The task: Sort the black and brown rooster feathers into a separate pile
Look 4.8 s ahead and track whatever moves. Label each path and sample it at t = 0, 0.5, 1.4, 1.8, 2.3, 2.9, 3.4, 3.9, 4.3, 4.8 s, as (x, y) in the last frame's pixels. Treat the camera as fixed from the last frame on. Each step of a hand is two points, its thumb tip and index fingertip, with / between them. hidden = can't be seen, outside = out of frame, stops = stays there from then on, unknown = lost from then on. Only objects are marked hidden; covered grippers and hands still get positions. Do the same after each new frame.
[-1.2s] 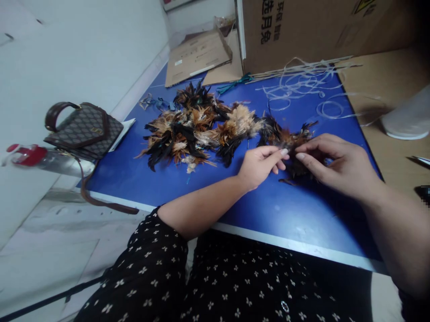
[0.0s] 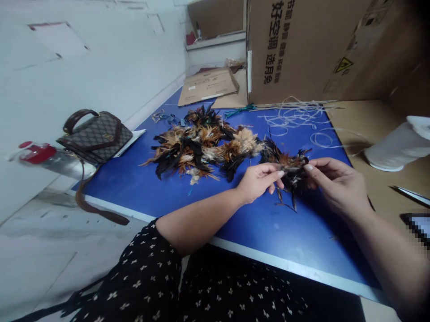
small bunch of brown feathers: (293, 166) (284, 165) (268, 155) (286, 168) (291, 170) (288, 168) (289, 169) (290, 169) (287, 172) (291, 169)
left hand: (288, 172)/(280, 180) (279, 165)/(270, 175) (268, 154)/(262, 166) (282, 166)/(277, 171) (289, 173)/(285, 178) (286, 169)/(280, 178) (289, 173)/(282, 180) (292, 177)/(284, 181) (290, 179)/(281, 181) (292, 176)/(286, 169)
right hand: (303, 166)/(306, 166) (316, 163)/(319, 153) (310, 166)/(311, 171) (300, 169)/(299, 173) (292, 172)/(289, 175) (282, 186)/(278, 183) (282, 182)/(282, 185) (286, 177)/(291, 176) (289, 183)/(291, 167) (289, 174)/(289, 179)

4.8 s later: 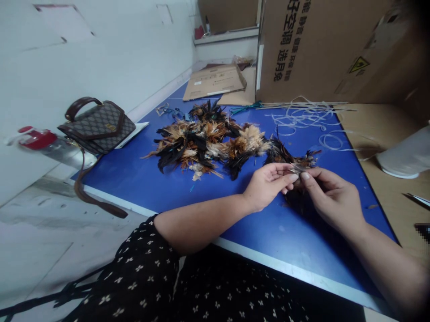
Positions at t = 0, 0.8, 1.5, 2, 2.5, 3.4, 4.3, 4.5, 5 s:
small bunch of brown feathers: (302, 170) (298, 169) (302, 170) (300, 173) (299, 173) (297, 169) (284, 162) (286, 163) (299, 171)
left hand: (304, 176)/(295, 169) (296, 168)/(301, 176) (297, 170)/(296, 174) (299, 176)/(295, 184) (298, 175)/(296, 183) (293, 168)/(296, 169) (279, 153)/(280, 158) (281, 156)/(283, 161) (293, 168)/(295, 169)
right hand: (301, 174)/(299, 180) (295, 180)/(294, 189) (300, 177)/(299, 178) (299, 178)/(295, 171) (298, 177)/(294, 171) (301, 174)/(294, 166) (315, 189)/(303, 192) (302, 198)/(296, 203) (300, 176)/(299, 179)

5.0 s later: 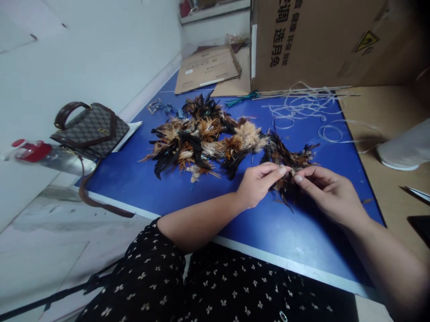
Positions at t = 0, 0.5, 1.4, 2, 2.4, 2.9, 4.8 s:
metal scissors: (418, 193) (418, 193) outside outside (414, 169) (393, 162) (393, 162)
black smartphone: (421, 229) (421, 229) (421, 229) (421, 229) (421, 229) outside hidden
right hand: (295, 178)/(294, 179) (292, 179)/(290, 182) outside outside outside outside unknown

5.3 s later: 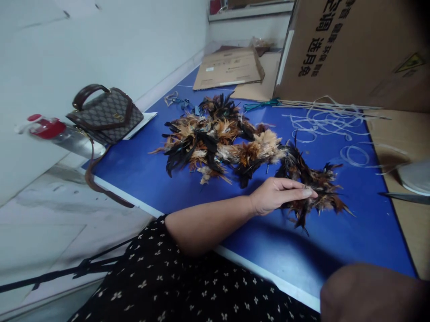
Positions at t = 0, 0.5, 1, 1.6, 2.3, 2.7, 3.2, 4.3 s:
small bunch of brown feathers: (324, 195) (309, 184) (306, 184) hidden hidden hidden hidden hidden
long black feather: hidden hidden hidden hidden (315, 180) (312, 165) (354, 138) (331, 147)
clump of black and cream feathers: (251, 161) (251, 161) (251, 161) (251, 161) (251, 161) (251, 161) (251, 161) (260, 149)
left hand: (317, 195)/(317, 197) (301, 177)/(300, 179) (300, 176)/(299, 181) (300, 176)/(303, 178) (299, 177)/(297, 178) (299, 176)/(299, 179) (301, 185)/(312, 178) (260, 154)/(262, 148)

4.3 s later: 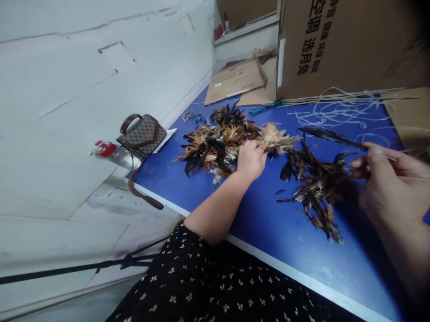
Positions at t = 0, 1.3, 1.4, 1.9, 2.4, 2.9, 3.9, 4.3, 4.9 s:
clump of black and cream feathers: (263, 148) (310, 172) (309, 175) (290, 172) (306, 171) (306, 171) (304, 178) (312, 174) (311, 178)
left hand: (265, 152)/(267, 147) (314, 178)/(303, 174) (311, 175)/(306, 173) (285, 150)/(289, 151) (294, 156)/(296, 160) (286, 149)/(289, 153) (301, 164)/(303, 166) (291, 158)/(296, 159) (304, 167)/(304, 170)

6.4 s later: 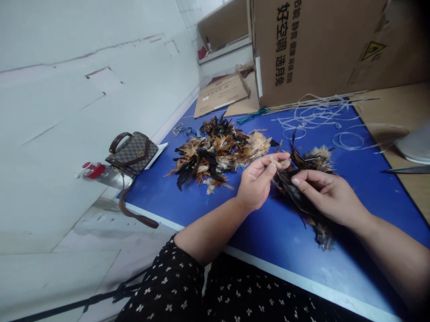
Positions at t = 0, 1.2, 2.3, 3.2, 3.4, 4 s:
clump of black and cream feathers: (290, 182) (280, 173) (288, 184) (284, 182) (268, 192) (276, 195)
left hand: (279, 163)/(279, 169) (275, 157)/(274, 162) (293, 170)/(287, 174) (284, 165)/(282, 171) (273, 156)/(273, 164) (289, 168)/(289, 174)
right hand: (292, 180)/(291, 188) (287, 182)/(289, 188) (288, 183)/(288, 175) (298, 175)/(292, 164) (290, 185)/(285, 174) (290, 197)/(280, 189)

